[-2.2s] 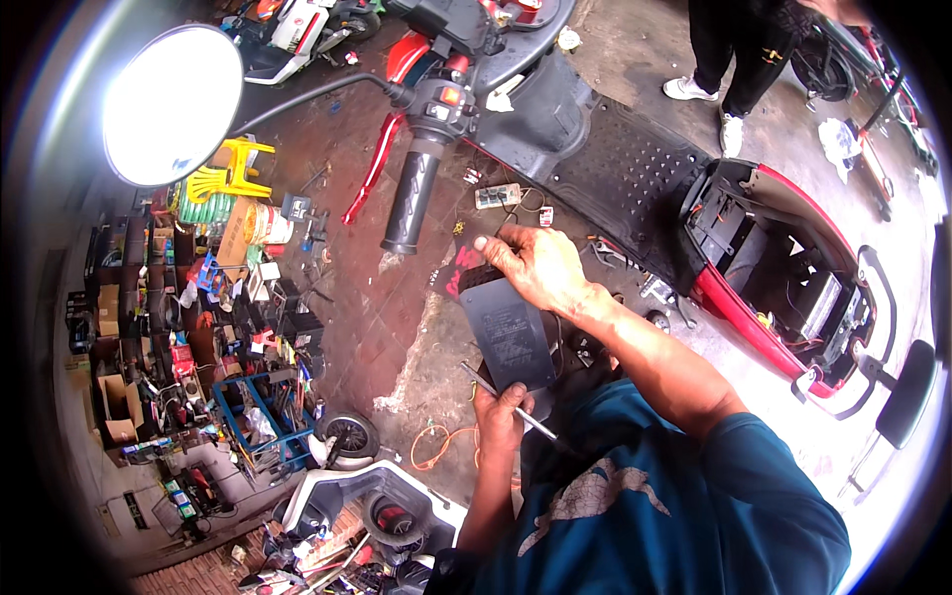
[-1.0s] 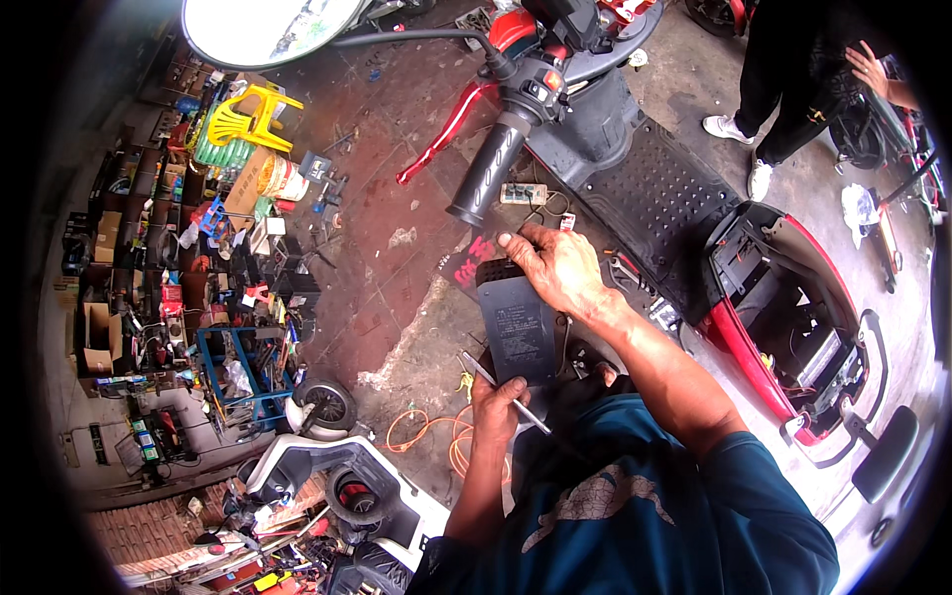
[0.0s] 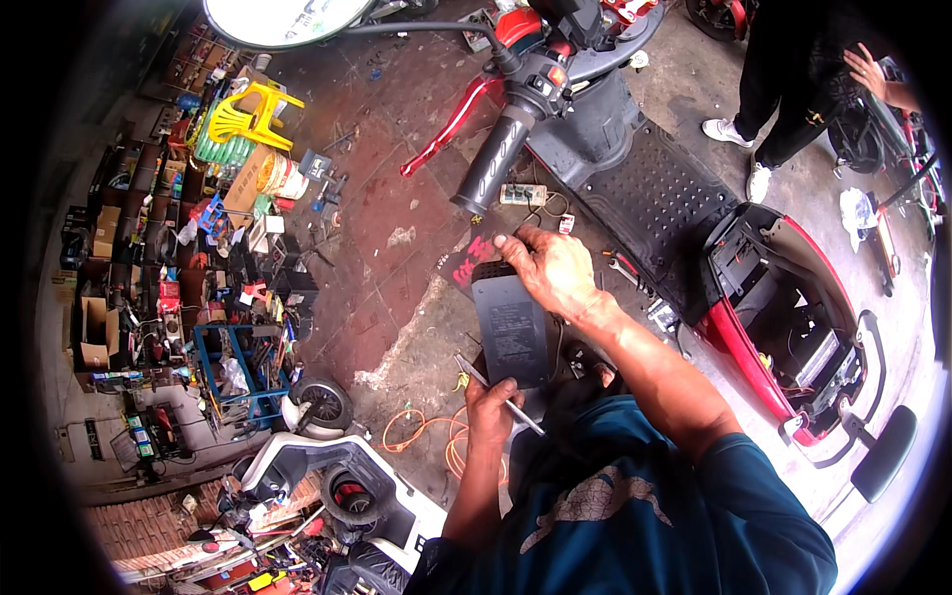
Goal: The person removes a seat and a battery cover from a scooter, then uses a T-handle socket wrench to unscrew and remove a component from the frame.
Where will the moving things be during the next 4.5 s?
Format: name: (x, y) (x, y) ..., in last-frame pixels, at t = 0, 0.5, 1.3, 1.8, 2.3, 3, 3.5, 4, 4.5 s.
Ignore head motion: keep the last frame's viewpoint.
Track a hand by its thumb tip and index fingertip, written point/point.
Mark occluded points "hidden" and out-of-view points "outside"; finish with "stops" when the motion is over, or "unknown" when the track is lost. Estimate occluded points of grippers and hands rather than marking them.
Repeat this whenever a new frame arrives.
black battery charger: (510, 327) (516, 343) (501, 322) (500, 320) (494, 320) (468, 296) (502, 287) (518, 289) (518, 289)
metal T-handle socket wrench: (500, 396) (500, 396) (492, 389) (490, 388) (474, 387) (448, 332) (484, 311) (481, 321) (643, 272)
left hand: (515, 381)/(501, 351) (512, 379)/(502, 356) (504, 378)/(489, 343) (501, 376)/(490, 345) (487, 374)/(471, 343) (464, 316)/(456, 319) (498, 310)/(475, 303) (481, 325)/(480, 320) (623, 277)/(625, 272)
right hand: (501, 244)/(523, 249) (444, 293)/(447, 258) (502, 226)/(501, 236) (503, 221)/(497, 231) (548, 224)/(550, 219) (731, 339)/(744, 326) (741, 349)/(742, 334) (729, 336)/(731, 324) (715, 334)/(724, 319)

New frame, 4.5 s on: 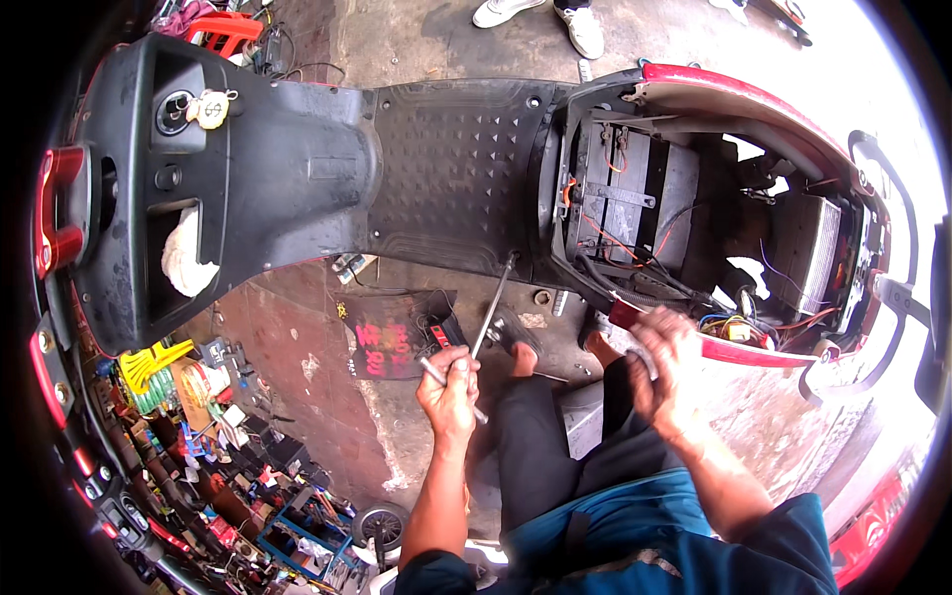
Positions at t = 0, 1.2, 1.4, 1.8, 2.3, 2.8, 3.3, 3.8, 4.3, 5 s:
metal T-handle socket wrench: (485, 324) (480, 297) (482, 290) (465, 312) (480, 317) (474, 295) (473, 299) (475, 296) (485, 296) (482, 314)
left hand: (461, 360)/(460, 348) (466, 315)/(432, 292) (482, 328)/(480, 298) (468, 333)/(434, 296) (473, 327)/(463, 321) (470, 308)/(465, 342) (480, 314)/(461, 328) (468, 349)/(484, 310) (499, 323)/(486, 295) (499, 297)/(487, 283)
right hand: (637, 351)/(639, 326) (500, 279)/(486, 277) (491, 279)/(481, 278) (490, 275)/(482, 277) (495, 279)/(481, 279) (493, 266)/(484, 266) (492, 271)/(480, 272) (485, 266)/(476, 278) (501, 269)/(488, 282) (501, 265)/(490, 274)

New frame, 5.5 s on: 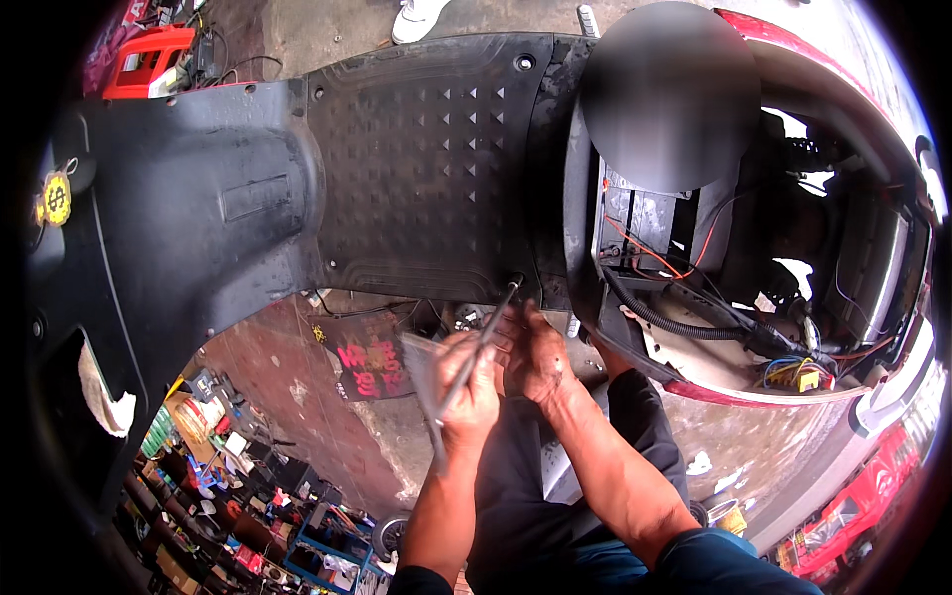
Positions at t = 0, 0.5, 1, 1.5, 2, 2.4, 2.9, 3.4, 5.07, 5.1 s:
metal T-handle socket wrench: (473, 360) (430, 364) (404, 400) (316, 351) (287, 319) (287, 312) (290, 315) (279, 326) (275, 290) (269, 289)
dark gray scooter seat: (558, 466) (558, 466) (558, 466) (558, 466) (558, 466) (558, 466) hidden hidden (605, 434) (603, 434)
left hand: (489, 346)/(477, 343) (424, 362)/(427, 359) (385, 468)/(387, 448) (311, 399)/(307, 377) (277, 359)/(283, 333) (298, 348)/(303, 324) (265, 334)/(272, 328) (276, 375)/(282, 362) (230, 279)/(260, 274) (226, 277)/(257, 272)
right hand: (536, 294)/(503, 309) (526, 298)/(527, 299) (452, 331)/(451, 327) (538, 351)/(540, 345) (516, 387)/(517, 383) (426, 374)/(432, 363) (237, 339)/(244, 337) (269, 396)/(259, 377) (552, 449)/(591, 450) (546, 447)/(580, 445)

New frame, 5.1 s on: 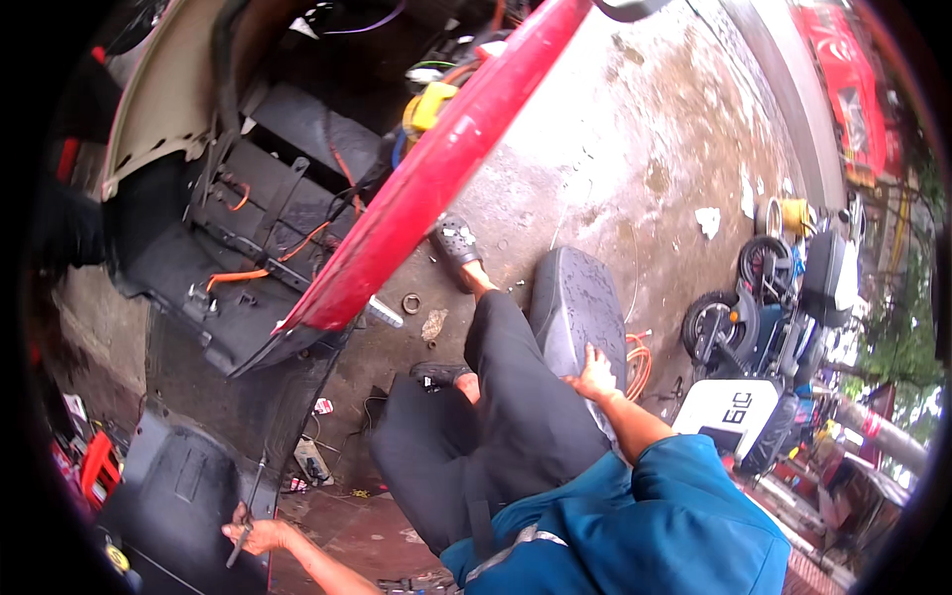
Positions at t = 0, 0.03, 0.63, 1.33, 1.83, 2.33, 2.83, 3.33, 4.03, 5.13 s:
metal T-handle socket wrench: (250, 509) (250, 511) (252, 502) (244, 512) (246, 508) (254, 513) (245, 490) (247, 506) (255, 513) (251, 517)
dark gray scooter seat: (577, 327) (578, 327) (585, 340) (550, 334) stops
left hand: (221, 527)/(238, 509) (221, 528)/(238, 510) (225, 549)/(240, 525) (222, 529)/(235, 515) (231, 520)/(233, 507) (234, 513)/(239, 514) (239, 500)/(244, 505) (241, 494)/(242, 503) (252, 505)/(249, 504) (248, 508)/(245, 509)
right hand: (561, 383)/(593, 345) (558, 386)/(582, 352) (548, 413)/(534, 397) (574, 378)/(581, 352) (591, 304)/(603, 284) (336, 404)/(309, 379) (270, 465)/(259, 459) (261, 435)/(248, 447) stops

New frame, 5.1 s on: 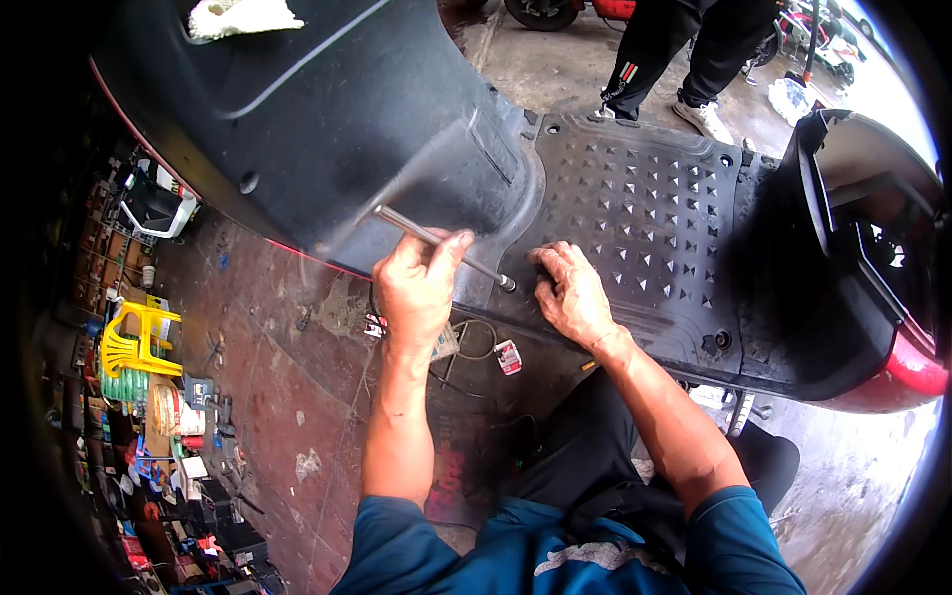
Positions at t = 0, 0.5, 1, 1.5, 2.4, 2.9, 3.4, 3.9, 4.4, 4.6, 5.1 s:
metal T-handle socket wrench: (439, 244) (452, 280) (433, 279) (387, 324) (380, 402) (610, 331) (705, 315) (714, 314) (688, 315) (665, 296) (617, 276)
left hand: (464, 242)/(454, 236) (461, 261)/(451, 266) (463, 262)/(448, 261) (363, 317)/(362, 310) (331, 422)/(336, 413) (609, 330)/(611, 317) (719, 318)/(718, 314) (736, 321)/(727, 319) (699, 301)/(692, 302) (655, 275)/(652, 277) (589, 258)/(591, 253)
right hand: (552, 282)/(539, 259) (525, 301)/(521, 274) (518, 296)/(515, 280) (518, 292)/(517, 280) (528, 394)/(525, 396) (754, 366)/(766, 355) (735, 368)/(748, 351) (732, 367)/(748, 349) (729, 368)/(747, 348) (726, 365)/(743, 345) (714, 348)/(721, 342)

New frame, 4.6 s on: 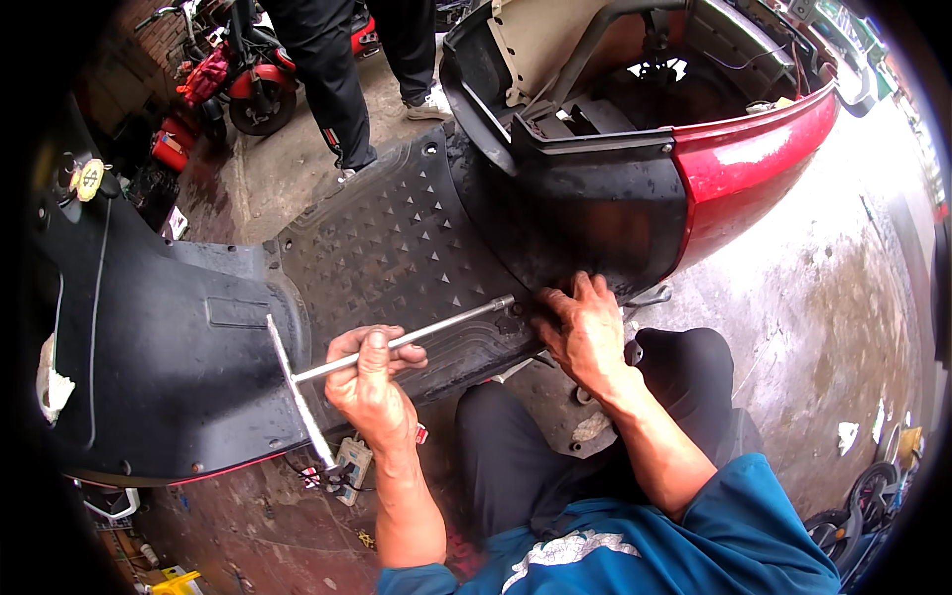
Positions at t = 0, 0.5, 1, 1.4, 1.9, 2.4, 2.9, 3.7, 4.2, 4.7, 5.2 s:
metal T-handle socket wrench: (402, 341) (358, 353) (360, 141) (375, 124) (384, 97) (375, 102) (373, 109) (395, 126) (370, 106) (390, 136) (391, 144)
left hand: (373, 335)/(382, 333) (323, 361)/(329, 351) (355, 124)/(356, 126) (370, 104)/(370, 109) (396, 82)/(394, 92) (389, 102)/(382, 96) (400, 105)/(394, 110) (412, 122)/(412, 132) (397, 125)/(401, 140) (413, 129)/(406, 142) (409, 133)/(408, 132)
right hand: (545, 322)/(546, 295) (524, 317)/(527, 306) (526, 320)/(519, 298) (521, 321)/(507, 295) (404, 28)/(441, 8) (346, 67)/(345, 51) (356, 99)/(357, 73) (355, 57)/(360, 66) (374, 46)/(376, 29) outside outside

